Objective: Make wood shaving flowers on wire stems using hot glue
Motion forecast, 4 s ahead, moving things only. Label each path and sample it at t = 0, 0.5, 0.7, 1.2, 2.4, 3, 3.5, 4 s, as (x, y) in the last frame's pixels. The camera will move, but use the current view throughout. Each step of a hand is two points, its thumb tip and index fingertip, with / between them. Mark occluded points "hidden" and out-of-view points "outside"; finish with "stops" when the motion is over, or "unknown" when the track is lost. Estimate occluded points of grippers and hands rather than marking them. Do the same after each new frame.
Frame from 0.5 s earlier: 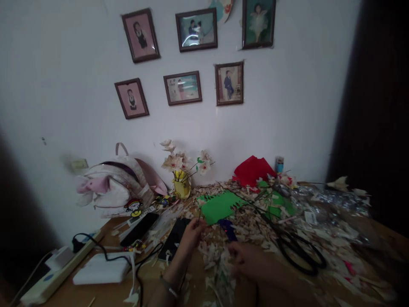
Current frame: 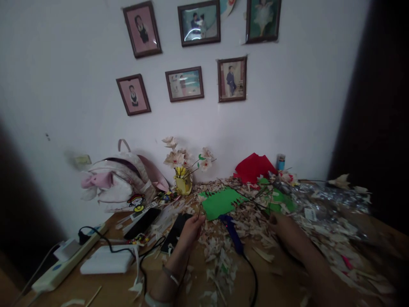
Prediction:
wire stem with small shaving flower: (200, 211) (203, 211) (205, 213) (226, 226) (220, 224) (223, 225) (219, 219) hidden
pale wood shaving strip: hidden (261, 240) (246, 248) (229, 238) (228, 236) (227, 238) (226, 233) (219, 234)
left hand: (207, 214)/(202, 224) (208, 214)/(204, 226) (213, 221)/(210, 221) (233, 248)/(229, 234) (225, 237)/(221, 238) (228, 240)/(222, 241) (226, 230)/(220, 235) unknown

